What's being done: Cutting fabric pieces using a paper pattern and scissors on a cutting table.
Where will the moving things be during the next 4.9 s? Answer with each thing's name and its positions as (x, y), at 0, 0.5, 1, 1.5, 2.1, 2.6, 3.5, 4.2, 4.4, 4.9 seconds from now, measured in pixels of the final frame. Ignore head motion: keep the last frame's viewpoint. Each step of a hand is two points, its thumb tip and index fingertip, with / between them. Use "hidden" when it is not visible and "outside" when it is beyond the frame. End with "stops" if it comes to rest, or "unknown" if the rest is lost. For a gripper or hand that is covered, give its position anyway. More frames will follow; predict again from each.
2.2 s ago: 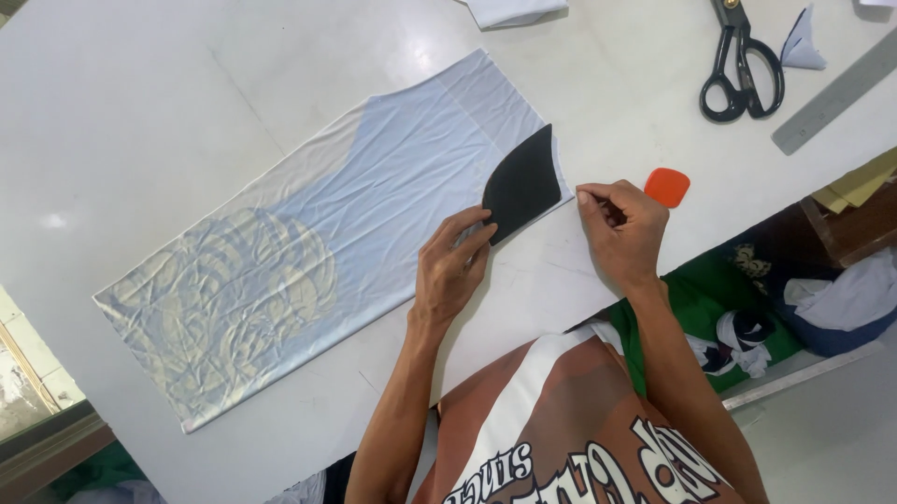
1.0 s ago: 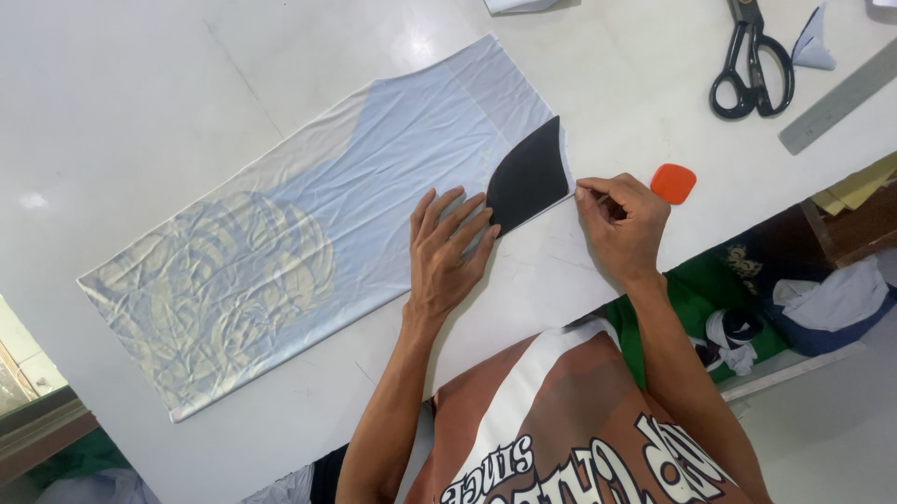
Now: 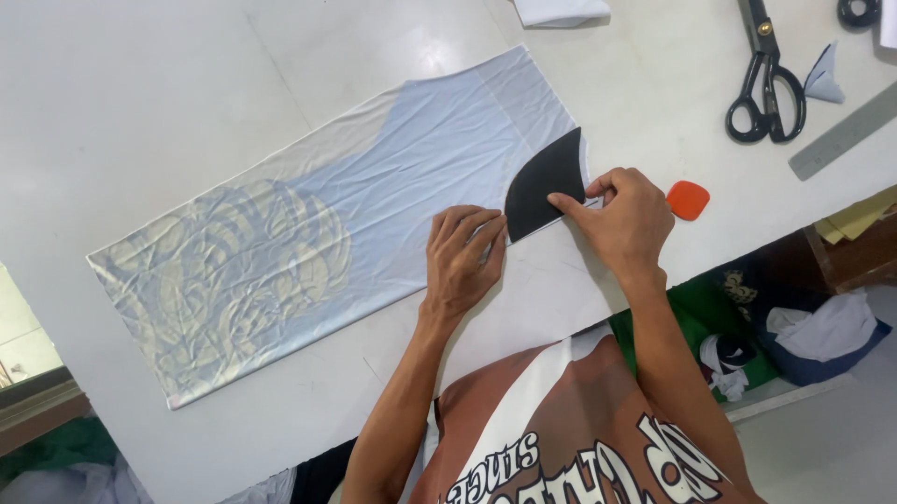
black curved pattern template: (547, 186) (564, 202) (539, 173) (571, 170) (572, 184) (593, 163) (568, 169) (564, 175) (567, 172) (561, 154)
left hand: (504, 230)/(507, 221) (539, 231)/(539, 201) (529, 125)/(523, 102) (569, 143)/(560, 110) (531, 178)/(543, 150) (557, 144)/(560, 121) (537, 159)/(541, 139) (535, 182)/(537, 170) (538, 187)/(537, 172) (528, 167)/(526, 159)
right hand: (557, 194)/(593, 200) (606, 193)/(611, 228) (593, 203)/(592, 214) (600, 190)/(598, 193) (609, 194)/(613, 182) (607, 214)/(612, 198) (562, 230)/(560, 212) (552, 236)/(549, 231) (555, 235)/(550, 230) (558, 229)/(564, 216)

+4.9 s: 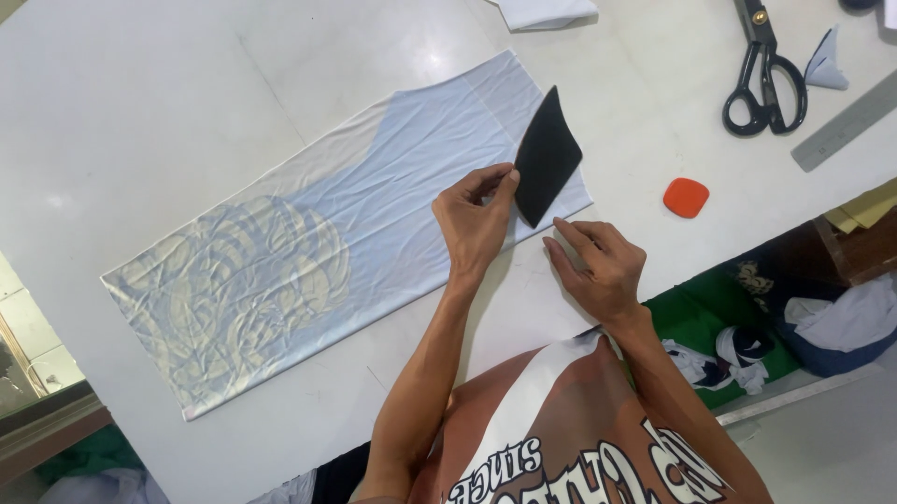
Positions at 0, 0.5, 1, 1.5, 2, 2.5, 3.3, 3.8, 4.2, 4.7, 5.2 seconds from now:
black curved pattern template: (547, 158) (540, 158) (543, 160) (544, 161) (546, 160) (544, 161) (545, 159) (548, 170) (548, 172) (543, 173) (542, 176)
left hand: (513, 174)/(511, 165) (505, 177)/(502, 165) (509, 179)/(509, 168) (518, 176)/(517, 153) (509, 180)/(512, 160) (510, 189)/(507, 182) (506, 190)/(509, 180) (503, 190)/(508, 182) (509, 191)/(511, 184) (505, 185)/(499, 183) (505, 194)/(500, 195)
right hand: (547, 234)/(552, 221) (546, 234)/(552, 221) (551, 228)/(553, 219) (554, 227)/(555, 221) (566, 212)/(571, 204) (554, 153)/(590, 154) (542, 163)/(592, 148) (567, 155)/(600, 172) (567, 163)/(602, 175) (579, 162)/(604, 183) (571, 171)/(588, 191)

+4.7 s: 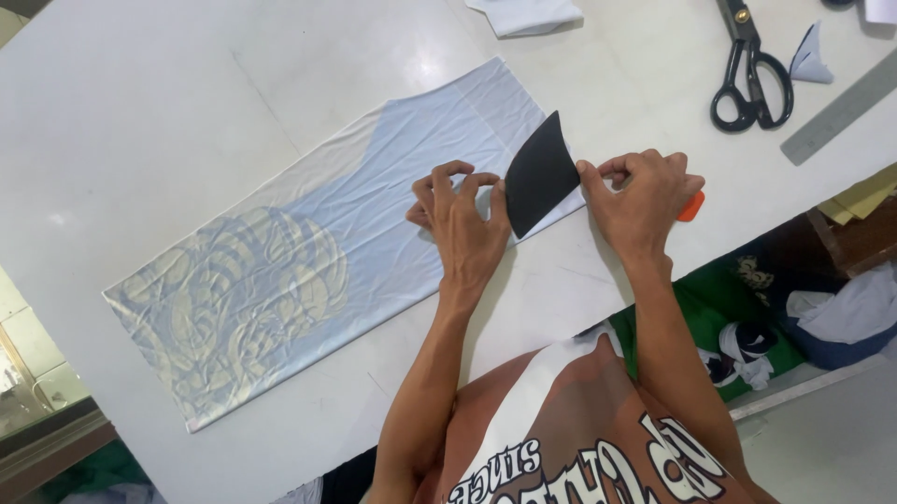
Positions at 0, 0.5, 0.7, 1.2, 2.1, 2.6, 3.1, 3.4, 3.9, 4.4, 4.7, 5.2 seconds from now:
black curved pattern template: (541, 175) (540, 178) (540, 185) (540, 193) stops
left hand: (503, 188)/(498, 186) (504, 196)/(499, 198) (501, 200)/(499, 201) (503, 207)/(499, 210) (504, 204)/(499, 205) (461, 312)/(462, 313) (412, 360)/(406, 405) (410, 358)/(410, 399) stops
right hand: (577, 163)/(602, 182) (569, 172)/(586, 192) (571, 180)/(586, 197) (575, 198)/(585, 211) (574, 195)/(589, 208) (592, 258)/(614, 285) (610, 244)/(629, 283) (609, 243)/(628, 285) (615, 238)/(630, 277) (611, 241)/(625, 278) (603, 234)/(617, 253) (566, 169)/(575, 140)

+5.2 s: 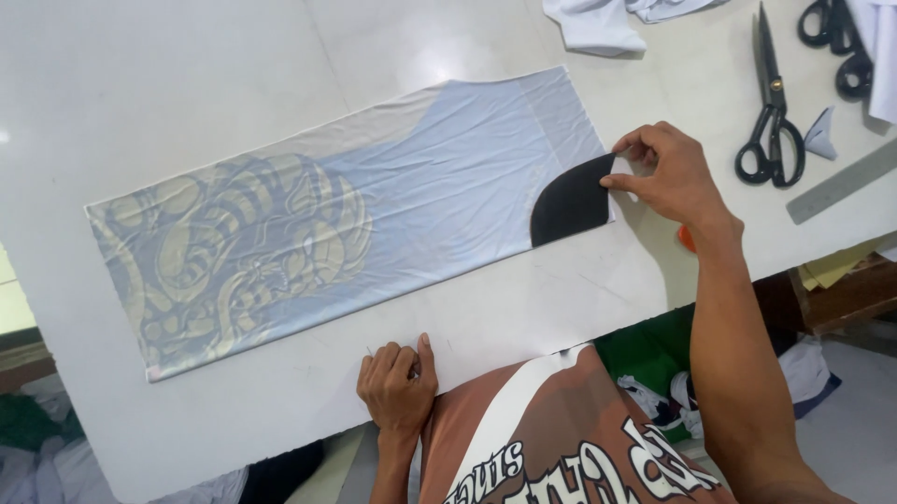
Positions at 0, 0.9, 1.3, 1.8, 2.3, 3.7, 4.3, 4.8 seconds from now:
left hand: (420, 335)/(413, 378) (538, 212)/(536, 192) (591, 174)/(600, 166) (585, 182)/(590, 176) (568, 168)/(571, 153) (552, 243)/(542, 210) (549, 247)/(524, 229) (536, 243)/(521, 244)
right hand: (602, 182)/(615, 157) (592, 258)/(599, 250) (618, 261)/(619, 253) (636, 235)/(632, 232) (634, 233)/(632, 228) (596, 167)/(600, 145) (612, 157)/(621, 147) (615, 143)/(619, 141)

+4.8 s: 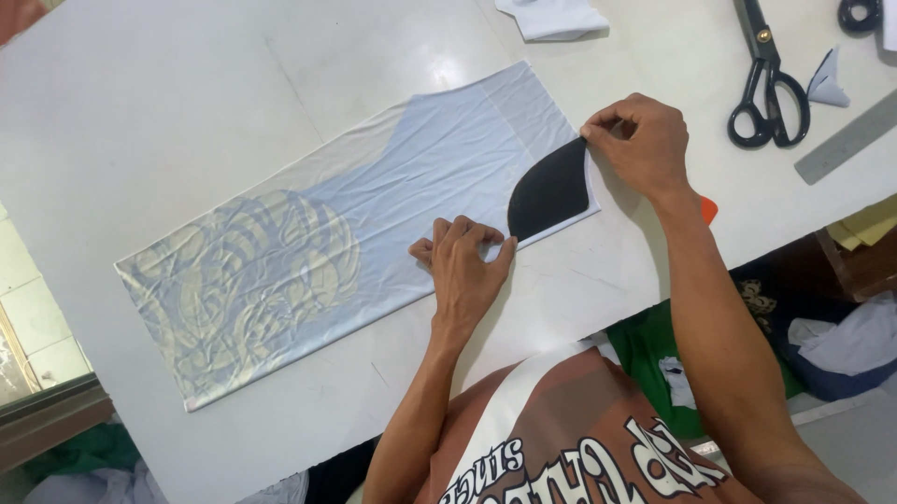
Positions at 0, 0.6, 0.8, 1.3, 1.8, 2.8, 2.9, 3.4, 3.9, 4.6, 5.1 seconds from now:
left hand: (516, 243)/(502, 246) (516, 249)/(508, 247) (515, 246)/(508, 246) (519, 244)/(517, 247) (524, 246)/(520, 251) (428, 356)/(418, 394) (420, 354)/(413, 399) (417, 345)/(415, 389) stops
right hand: (588, 128)/(593, 125) (584, 131)/(588, 131) (586, 135)/(591, 132) (588, 136)/(590, 131) (585, 137)/(587, 131) (586, 270)/(602, 286) (585, 265)/(604, 286) (585, 255)/(604, 281) (586, 255)/(603, 281) (600, 199)/(613, 209) (564, 183)/(607, 191)

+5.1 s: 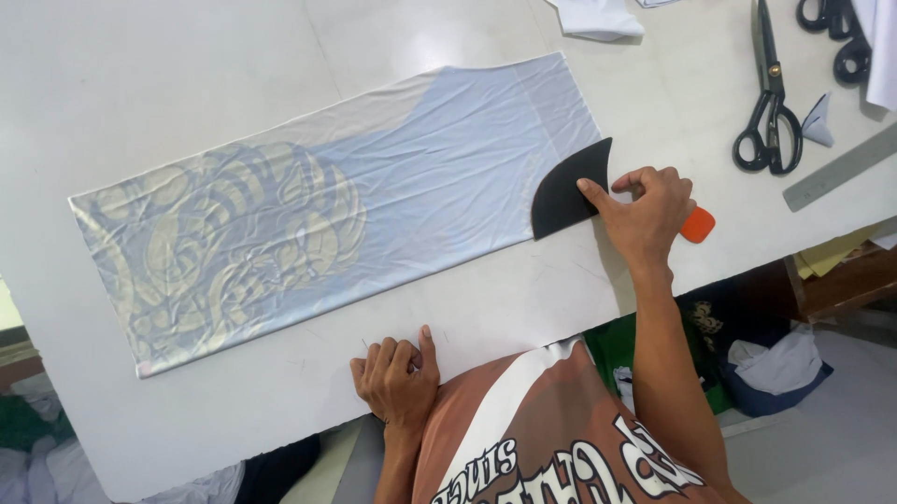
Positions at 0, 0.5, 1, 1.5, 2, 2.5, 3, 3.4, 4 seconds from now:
right hand: (580, 181)/(619, 195) (597, 173)/(616, 190) (602, 171)/(622, 190) (606, 171)/(627, 192) (604, 179)/(621, 189) (695, 211)/(692, 242) (693, 239)/(677, 279) stops

